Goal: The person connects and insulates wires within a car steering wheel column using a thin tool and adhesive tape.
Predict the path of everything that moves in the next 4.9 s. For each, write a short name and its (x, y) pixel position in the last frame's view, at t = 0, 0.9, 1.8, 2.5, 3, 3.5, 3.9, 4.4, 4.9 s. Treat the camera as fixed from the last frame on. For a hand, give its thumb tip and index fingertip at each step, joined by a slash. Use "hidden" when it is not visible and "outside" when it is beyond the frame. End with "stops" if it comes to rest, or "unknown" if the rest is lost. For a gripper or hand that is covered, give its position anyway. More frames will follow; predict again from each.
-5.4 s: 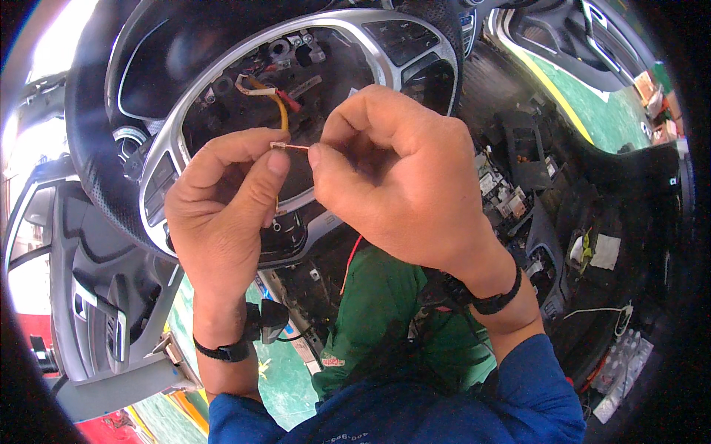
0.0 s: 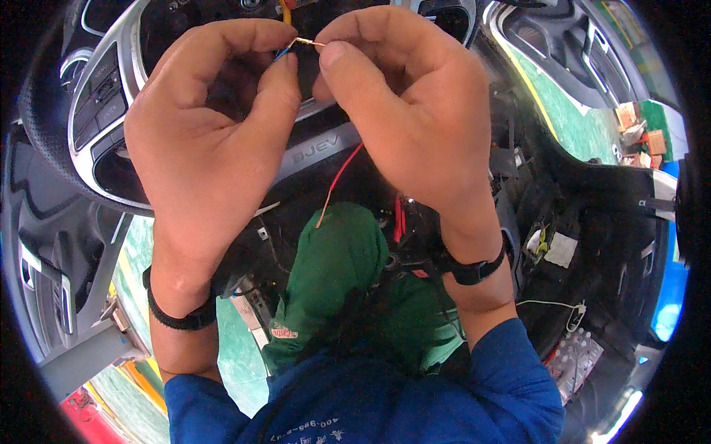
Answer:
yellow-sleeved harness with yellow and blue leads: (287, 13) (280, 24) (282, 30) (281, 48) (272, 47) (269, 36) (271, 32) (266, 35) (265, 37)
red and blue wire pigtail with yellow connector: hidden (361, 184) (368, 190) (380, 180) (379, 186) (396, 185) (385, 188) (372, 183) (369, 184)
left hand: (271, 64)/(269, 39) (282, 77)/(285, 62) (282, 97)/(292, 73) (299, 112)/(287, 91) (291, 103)/(290, 88) (285, 101)/(290, 86) (289, 92)/(287, 81) (291, 91)/(285, 84) (286, 95)/(286, 93)

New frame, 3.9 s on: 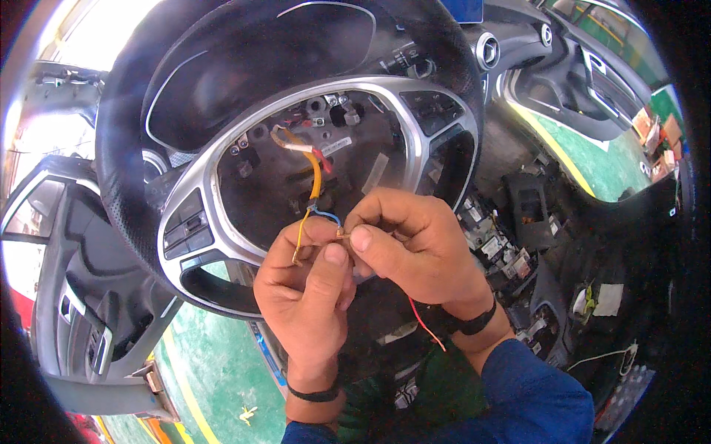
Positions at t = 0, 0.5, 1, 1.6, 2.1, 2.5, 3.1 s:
red and blue wire pigtail with yellow connector: (411, 302) (400, 300) (398, 301) (397, 310) (412, 306) (377, 291) (369, 289)
left hand: (334, 239)/(332, 226) (336, 236)/(331, 228) (333, 239)/(332, 235) (334, 236)/(330, 230) (329, 239)/(322, 228) (331, 243)/(320, 227) (334, 245)/(311, 226)
right hand: (352, 236)/(349, 242) (353, 238)/(349, 232) (354, 237)/(361, 228) (357, 244)/(359, 234) (360, 243)/(355, 232) (359, 252)/(355, 227) (359, 253)/(362, 228)

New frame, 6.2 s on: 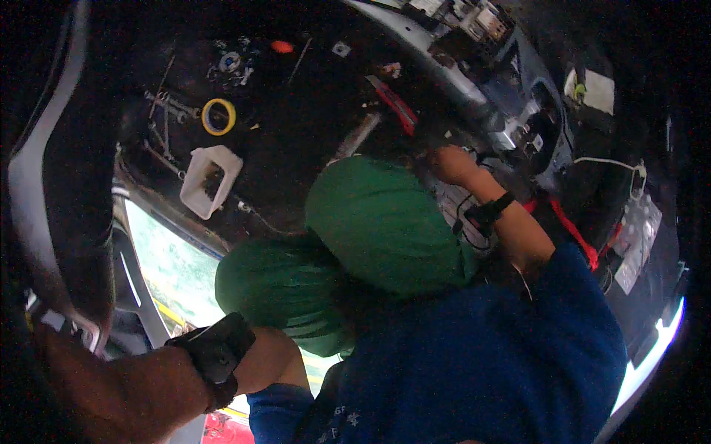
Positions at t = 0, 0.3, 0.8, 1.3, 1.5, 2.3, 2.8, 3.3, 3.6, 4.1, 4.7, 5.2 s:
red and blue wire pigtail with yellow connector: hidden hidden hidden (82, 362) (80, 342) (53, 329) (70, 357) (79, 370) (73, 364) (76, 372) stops
thin metal pick tool: (299, 61) (299, 61) (299, 61) (299, 61) (300, 60) (315, 52) (421, 6) hidden hidden hidden hidden hidden
right hand: (432, 165)/(431, 160) (423, 143)/(420, 136) (391, 145)/(388, 137) (306, 76)/(304, 71) (305, 53)/(289, 46) (300, 73)/(300, 53) (476, 15)/outside unknown

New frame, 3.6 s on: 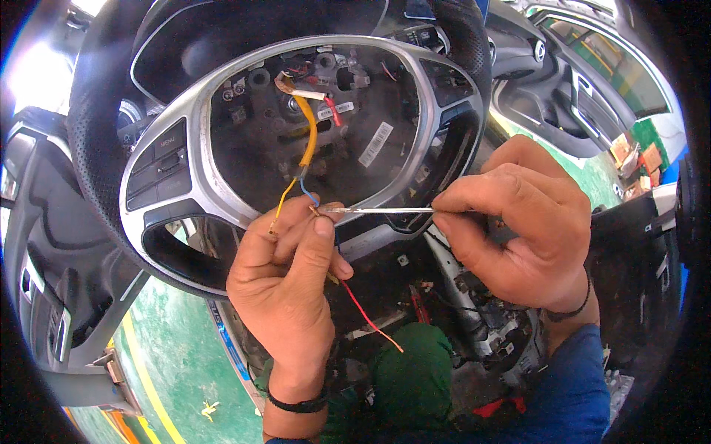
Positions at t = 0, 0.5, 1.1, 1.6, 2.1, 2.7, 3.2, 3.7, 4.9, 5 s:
yellow-sleeved harness with yellow and blue leads: (307, 154) (319, 154) (320, 155) (321, 154) (325, 153) (326, 155) (329, 155) hidden (312, 156) (316, 152)
red and blue wire pigtail with yellow connector: (338, 279) (342, 282) (345, 281) (346, 280) (352, 281) (353, 282) (358, 276) hidden (340, 285) (352, 314)
thin metal pick tool: (411, 210) (409, 214) (405, 232) (403, 232) (407, 233) (404, 223) (402, 239) (403, 239) (350, 174) (343, 176)
left hand: (321, 223)/(308, 200) (328, 224)/(315, 203) (333, 226)/(318, 205) (336, 225)/(320, 203) stops
right hand: (455, 209)/(453, 199) (456, 214)/(455, 208) (463, 263)/(446, 243) (467, 263)/(448, 248) (476, 265)/(452, 252) (467, 232)/(452, 226) (466, 282)/(437, 257) (463, 275)/(439, 252) (358, 257)/(354, 213) (359, 249)/(359, 214)

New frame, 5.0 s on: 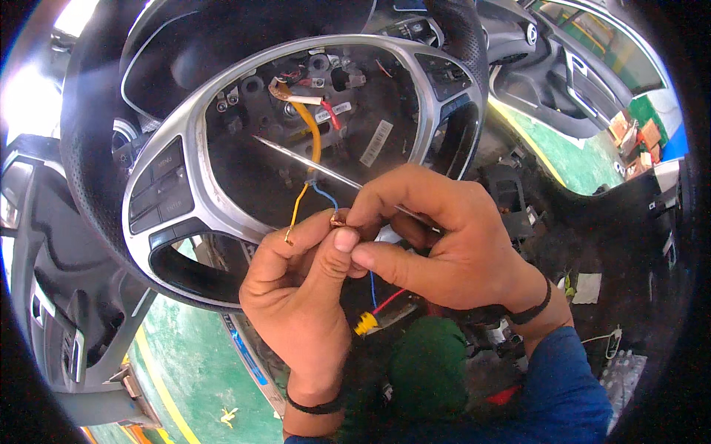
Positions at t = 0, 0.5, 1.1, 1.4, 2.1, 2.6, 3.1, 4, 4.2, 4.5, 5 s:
yellow-sleeved harness with yellow and blue leads: (315, 157) (314, 156) (317, 157) (317, 159) (314, 165) (309, 167) (311, 162) (309, 142) (306, 149) (311, 148) (313, 145)
red and blue wire pigtail with yellow connector: (366, 322) (361, 305) (363, 304) (365, 310) (364, 305) (354, 308) (349, 318) (370, 321) (380, 314) (397, 305) (388, 312)
thin metal pick tool: (347, 181) (349, 180) (353, 178) (353, 180) (352, 179) (342, 183) (337, 175) (345, 159) (345, 151) (371, 130) (384, 156)
left hand: (346, 232)/(328, 222) (341, 232)/(332, 219) (345, 232)/(335, 218) (343, 231)/(334, 219) (339, 235)/(329, 218) (333, 237)/(324, 222) (330, 242)/(314, 211) (360, 215)/(334, 192) (353, 210)/(327, 191) (352, 205)/(319, 194) (354, 205)/(326, 193)
right hand: (369, 255)/(366, 219) (369, 234)/(367, 215) (373, 234)/(378, 217) (373, 235)/(377, 218) (367, 230)/(368, 216) (361, 231)/(356, 217) (357, 226)/(352, 211) (370, 207)/(370, 187) (369, 202)/(370, 172) (414, 176)/(408, 153) (389, 227)/(391, 193)

